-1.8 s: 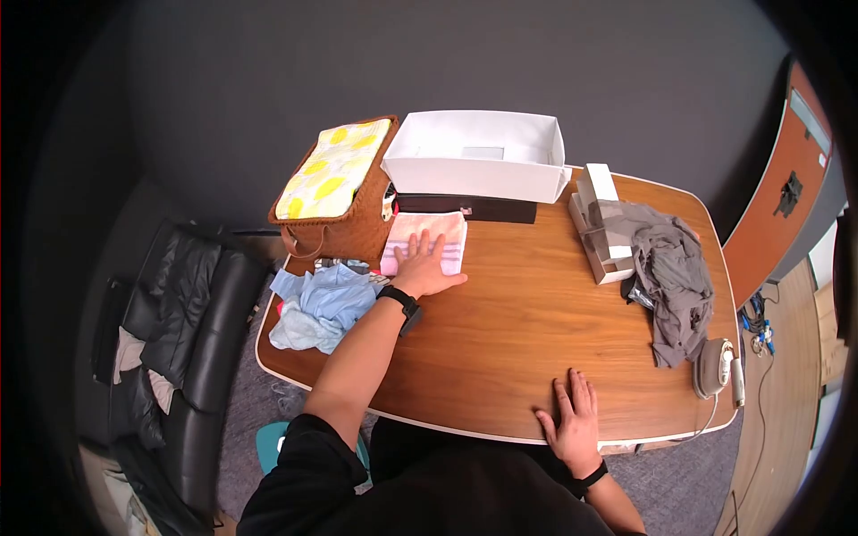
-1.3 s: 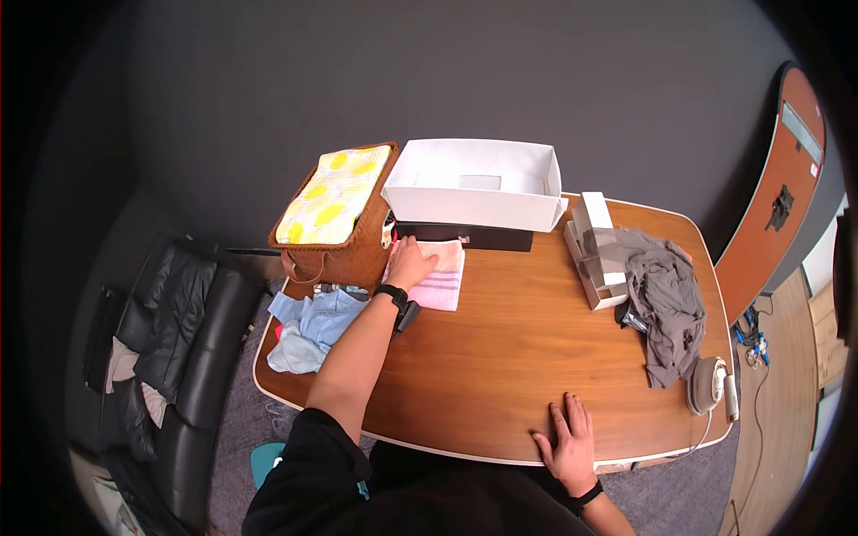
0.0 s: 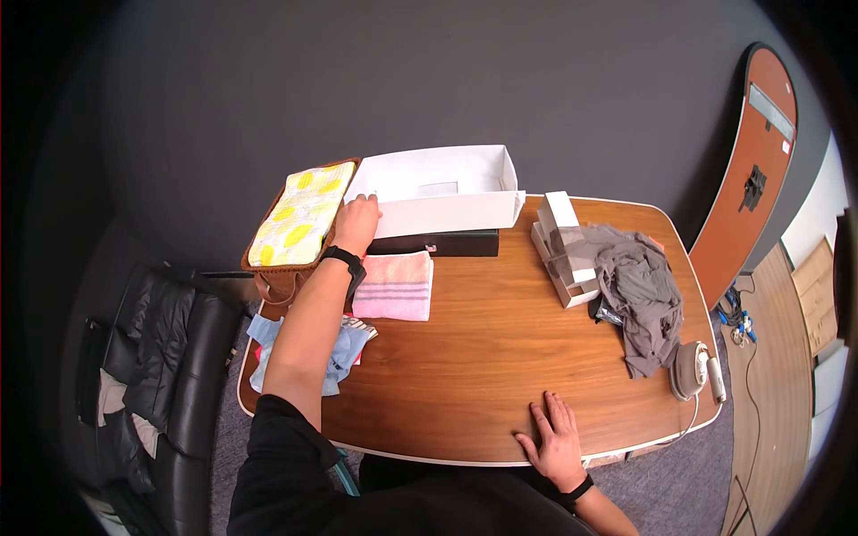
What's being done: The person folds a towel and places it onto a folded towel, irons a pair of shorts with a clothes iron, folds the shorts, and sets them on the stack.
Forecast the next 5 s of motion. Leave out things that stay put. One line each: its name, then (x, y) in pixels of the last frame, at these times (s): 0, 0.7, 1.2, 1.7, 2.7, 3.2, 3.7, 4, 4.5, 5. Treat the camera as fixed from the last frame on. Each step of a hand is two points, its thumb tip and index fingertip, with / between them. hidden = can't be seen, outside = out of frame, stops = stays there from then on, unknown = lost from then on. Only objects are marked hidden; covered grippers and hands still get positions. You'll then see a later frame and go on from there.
light blue towel: (261, 374) (261, 374) (271, 385) (211, 376) (513, 427) (519, 439) (525, 372) (523, 383) (490, 413) (478, 410)
left hand: (377, 211)/(369, 206) (317, 368)/(292, 317) (296, 390)/(283, 363) (226, 343)/(220, 348) (462, 460)/(474, 426) (496, 467)/(493, 450) (429, 293)/(429, 285) (395, 391)/(402, 385) (405, 461)/(404, 454) (400, 441)/(396, 435)
right hand: (517, 436)/(535, 405) (519, 436)/(535, 403) (525, 435)/(536, 403) (521, 435)/(536, 403) (566, 403)/(562, 394) (558, 442)/(558, 433) (635, 311)/(632, 303) (617, 410)/(612, 405) (544, 475)/(542, 467) (540, 466)/(542, 461)

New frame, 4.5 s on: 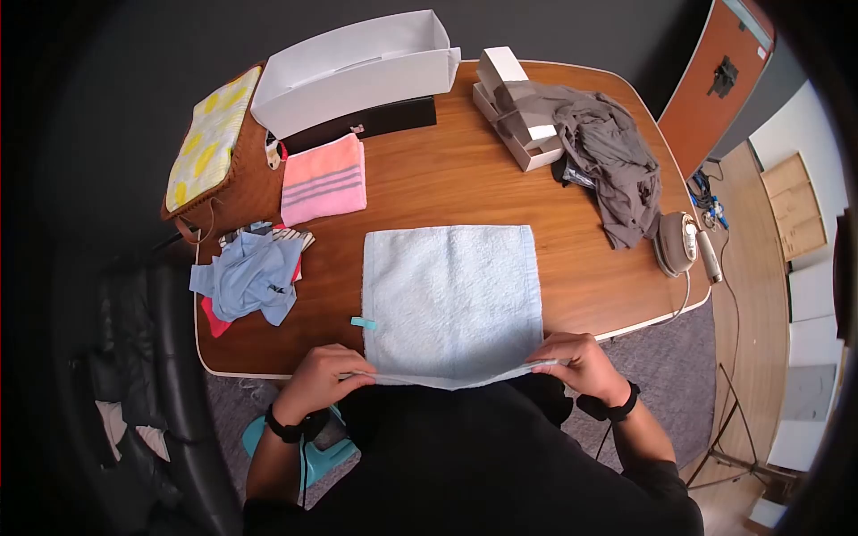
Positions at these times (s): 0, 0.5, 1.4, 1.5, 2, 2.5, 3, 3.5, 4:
left hand: (373, 381)/(370, 374) (364, 357)/(359, 352) (371, 344)/(367, 315) (366, 334)/(360, 311) (358, 327)/(355, 309) (355, 327)/(349, 310) (361, 336)/(358, 309) (382, 371)/(378, 330) (373, 346)/(366, 336)
right hand: (535, 372)/(531, 362) (527, 361)/(529, 354) (524, 356)/(528, 349) (524, 357)/(527, 350) (524, 359)/(527, 351) (523, 358)/(525, 351) (523, 358)/(526, 351) (522, 360)/(524, 353) (525, 352)/(524, 345)

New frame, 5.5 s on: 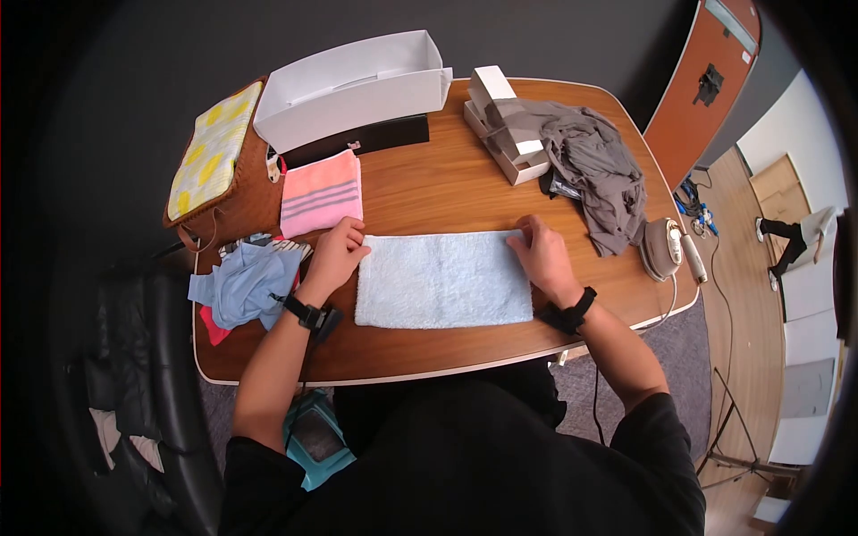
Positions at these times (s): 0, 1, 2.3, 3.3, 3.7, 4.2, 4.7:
light blue towel: (444, 280) (453, 337) (466, 297) (414, 208) (441, 277) (439, 296) (442, 282)
left hand: (368, 253)/(361, 233) (384, 383)/(385, 343) (424, 333)/(420, 315) (361, 185)/(351, 168) (396, 342)/(413, 337) (404, 335)/(405, 321) (404, 259)/(402, 245)
right hand: (509, 245)/(520, 229) (535, 363)/(510, 335) (539, 297)/(546, 288) (440, 153)/(434, 141) (504, 319)/(489, 309) (494, 325)/(486, 315) (480, 257)/(484, 248)

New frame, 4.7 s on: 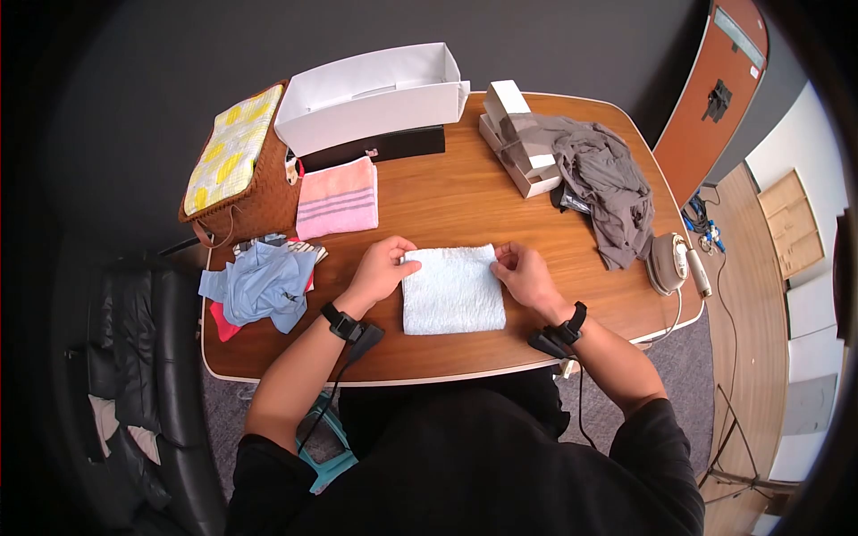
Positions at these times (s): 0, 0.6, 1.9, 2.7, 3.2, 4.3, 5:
light blue towel: (453, 289) (450, 291) (451, 339) (448, 331) (450, 326) (453, 329) (443, 334)
left hand: (417, 266)/(415, 252) (434, 304)/(427, 265) (429, 394)/(443, 336) (423, 337)/(413, 323) (418, 322)/(406, 312) (434, 353)/(428, 309) (412, 333)/(402, 314)
right hand: (491, 267)/(495, 258) (466, 320)/(467, 267) (493, 381)/(460, 343) (481, 317)/(504, 327) (487, 311)/(505, 321) (496, 325)/(483, 298) (481, 330)/(483, 315)

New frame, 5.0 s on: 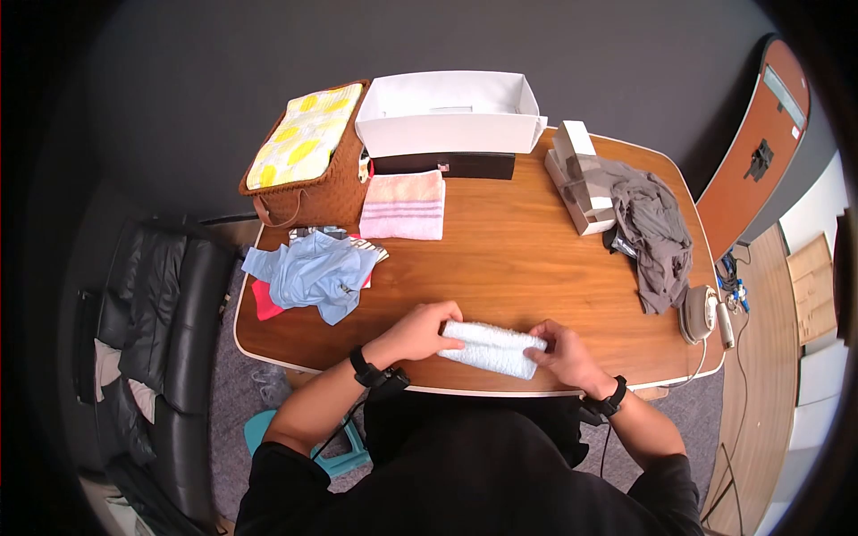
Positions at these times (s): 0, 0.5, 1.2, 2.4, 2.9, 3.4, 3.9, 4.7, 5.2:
light blue towel: (492, 350) (443, 220) (412, 179) stops
light blue collared shirt: (314, 271) (314, 271) (314, 271) (314, 271) (314, 271) (324, 269) (247, 229) (510, 349) (488, 348)
left hand: (461, 345)/(454, 325) (411, 210)/(412, 206) (394, 189)/(383, 175) (441, 210)/(419, 171) (451, 247)/(427, 204) (329, 275)/(308, 249) (197, 224)/(203, 209) (478, 355)/(475, 303) (471, 348)/(472, 330)
right hand: (524, 352)/(528, 339) (481, 218)/(480, 222) (437, 171)/(445, 176) (525, 150)/(558, 141) (508, 158)/(533, 145) (508, 261)/(517, 225) (513, 354)/(514, 325) (540, 353)/(530, 314) (522, 363)/(511, 315)

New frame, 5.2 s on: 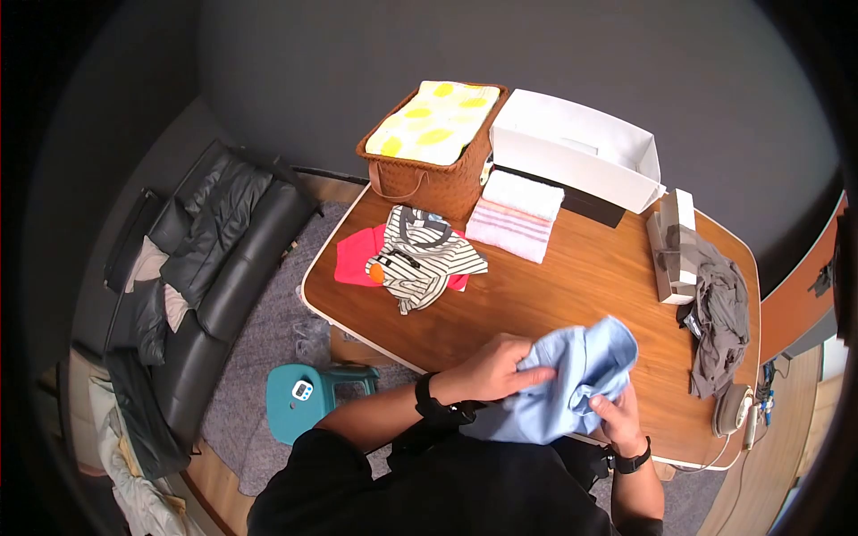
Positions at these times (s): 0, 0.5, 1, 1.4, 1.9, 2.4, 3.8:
light blue collared shirt: (566, 381) (570, 383) (442, 314) (430, 342) (415, 303) (507, 273) (507, 273)
black and white striped garment: (422, 256) (422, 256) (422, 256) (428, 259) (450, 219) hidden (466, 199)
red shorts with white stripes: (362, 256) (362, 256) (371, 260) (371, 235) (257, 198) (446, 260) (621, 350)
left hand: (550, 377)/(554, 360) (379, 230)/(372, 217) (386, 258)/(380, 252) (374, 251)/(372, 239) (238, 210)/(226, 193) (375, 247)/(381, 195) (513, 315)/(517, 307)
right hand: (588, 404)/(588, 357) (572, 383)/(584, 339) (467, 297)/(460, 264) (447, 317)/(426, 298) (429, 264)/(437, 241) (529, 237)/(481, 249) (642, 410)/(643, 397)

